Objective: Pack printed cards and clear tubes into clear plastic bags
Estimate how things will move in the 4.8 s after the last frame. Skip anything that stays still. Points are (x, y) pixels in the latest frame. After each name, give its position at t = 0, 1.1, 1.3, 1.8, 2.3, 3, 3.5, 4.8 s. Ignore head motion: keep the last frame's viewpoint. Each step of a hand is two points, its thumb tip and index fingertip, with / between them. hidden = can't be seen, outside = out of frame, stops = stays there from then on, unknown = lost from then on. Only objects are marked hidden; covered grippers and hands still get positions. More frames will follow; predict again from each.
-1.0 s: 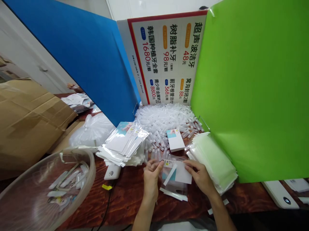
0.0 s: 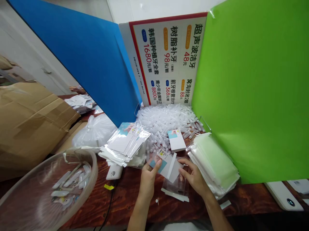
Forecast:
printed card: (166, 165) (122, 137) (124, 138) (124, 138) (124, 138) (124, 138) hidden hidden
clear plastic bag: (163, 164) (122, 138) (123, 139) (123, 139) (123, 139) (123, 139) hidden hidden
printed card: hidden (175, 139) (176, 138) (184, 149) (185, 171) (158, 162) (122, 138) (124, 137)
clear plastic bag: hidden (175, 179) (175, 179) (173, 175) (158, 164) (163, 165) (122, 139) (123, 138)
printed card: hidden hidden hidden hidden (176, 139) (176, 139) (176, 139) (178, 170)
clear plastic bag: hidden hidden hidden hidden hidden hidden (175, 175) (154, 164)
left hand: (161, 160)/(159, 157) (123, 139)/(120, 139) (159, 162)/(157, 161) (167, 174)/(168, 174) (154, 162)/(156, 161) (170, 167)/(168, 164) (117, 141)/(114, 137) (154, 161)/(152, 161)
right hand: (178, 168)/(176, 161) (176, 144)/(182, 142) (178, 144)/(183, 140) (192, 151)/(192, 150) (192, 168)/(190, 168) (176, 164)/(172, 155) (181, 142)/(184, 141) (186, 162)/(181, 161)

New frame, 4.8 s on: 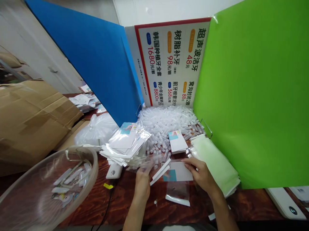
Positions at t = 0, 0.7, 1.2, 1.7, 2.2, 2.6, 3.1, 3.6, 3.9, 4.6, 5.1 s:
printed card: (178, 171) (187, 176) (191, 174) (188, 180) (181, 170) (161, 151) (122, 134) (126, 136) stops
clear plastic bag: (154, 165) (154, 168) (163, 173) (160, 163) (162, 164) (165, 155) (122, 136) (125, 138) stops
printed card: (177, 141) (177, 141) (177, 141) (177, 141) (177, 141) (177, 141) (177, 141) (179, 136) (181, 148) (180, 170) (165, 161)
clear plastic bag: hidden hidden (169, 184) (169, 184) (169, 184) (169, 184) (169, 184) (171, 183) (168, 174) (165, 168) (167, 162)
left hand: (154, 161)/(152, 162) (159, 168)/(158, 173) (161, 169)/(164, 171) (157, 165)/(157, 165) (158, 165)/(160, 165) (168, 160)/(167, 161) (118, 137)/(117, 134) (167, 174)/(163, 166) (163, 168)/(163, 167) (161, 167)/(164, 168) (172, 169)/(172, 174)
right hand: (186, 164)/(181, 162) (194, 165)/(190, 165) (200, 164)/(196, 163) (192, 167)/(188, 169) (189, 161)/(187, 159) (176, 158)/(173, 150) (177, 140)/(182, 140) (184, 138)/(182, 136) (188, 147)/(187, 144) (189, 161)/(184, 161) (184, 156)/(181, 149)

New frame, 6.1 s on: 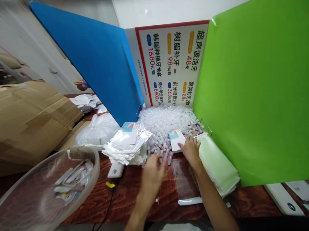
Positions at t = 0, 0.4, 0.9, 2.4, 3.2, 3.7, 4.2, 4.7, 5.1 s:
printed card: (177, 139) (180, 137) (176, 146) (163, 150) (128, 133) stops
clear plastic bag: (186, 182) (179, 179) (158, 168) (167, 156) (127, 134) stops
printed card: hidden hidden hidden (179, 139) (179, 139) (181, 138) (187, 149) (181, 170) (166, 154)
clear plastic bag: hidden hidden hidden hidden (179, 177) (177, 179) (166, 171) (159, 157) (169, 159)
left hand: (164, 161)/(162, 159) (171, 172)/(173, 166) (155, 163)/(149, 154) (167, 161)/(167, 157) (126, 136)/(126, 135) (172, 180)/(168, 167) (166, 165)/(161, 163) (159, 155)/(153, 154) (175, 160)/(170, 157)
right hand: (180, 143)/(185, 141) (185, 141)/(186, 136) (183, 145)/(182, 145) (177, 159)/(175, 151) (182, 144)/(187, 141) (187, 142)/(186, 139) (199, 150)/(197, 151) (192, 161)/(189, 162) (182, 159)/(180, 156)

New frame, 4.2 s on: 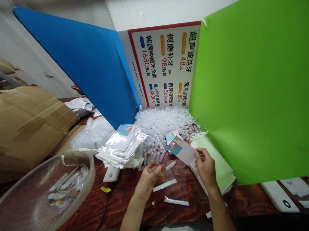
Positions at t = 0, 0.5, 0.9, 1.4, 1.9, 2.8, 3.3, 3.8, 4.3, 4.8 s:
printed card: (182, 150) (176, 172) (161, 157) (121, 139) stops
clear plastic bag: (162, 174) (154, 159) (164, 161) (121, 141) stops
printed card: hidden (174, 141) (174, 141) (174, 141) (174, 141) (176, 136) (175, 141) (171, 164) (159, 158) (159, 158)
clear plastic bag: (178, 184) (178, 184) (178, 184) (178, 184) (177, 186) (156, 172) (150, 160) (158, 159) (162, 162) (160, 161)
left hand: (161, 168)/(157, 166) (154, 158)/(148, 157) (170, 162)/(166, 159) (119, 140)/(114, 141) (173, 177)/(167, 170) (155, 164)/(155, 166) (143, 158)/(144, 158) (158, 159)/(158, 158) (162, 163)/(164, 165) (162, 163)/(164, 162)
right hand: (194, 152)/(193, 152) (187, 162)/(185, 164) (177, 161)/(175, 158) (180, 147)/(177, 145) (178, 146)/(180, 142) (181, 138)/(180, 140) (183, 141)/(181, 141) (179, 160)/(176, 160) (172, 166)/(170, 163) (172, 163)/(171, 154)

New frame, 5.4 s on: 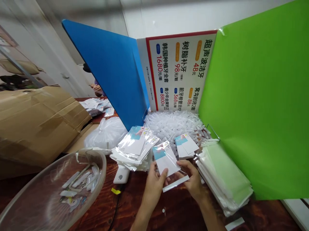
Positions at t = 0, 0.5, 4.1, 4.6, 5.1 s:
printed card: (166, 158) (130, 139) (137, 141) stops
clear plastic bag: (168, 166) (130, 141) (137, 143) stops
stack of printed cards: (186, 146) (186, 146) (179, 159) (185, 177) (188, 176)
left hand: (168, 168)/(163, 160) (122, 140)/(119, 136) (186, 170)/(178, 156) (186, 190)/(173, 167) (191, 192)/(173, 162)
right hand: (176, 173)/(176, 164) (189, 166)/(186, 164) (183, 164)/(187, 153) (185, 190)/(190, 168) (187, 189)/(193, 163)

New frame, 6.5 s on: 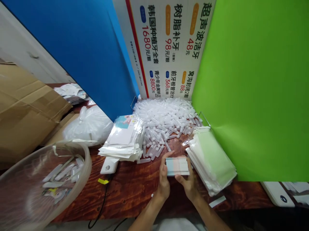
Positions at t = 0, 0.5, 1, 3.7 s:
left hand: (164, 164)/(171, 153) (161, 177)/(168, 157) (176, 185)/(166, 164) unknown

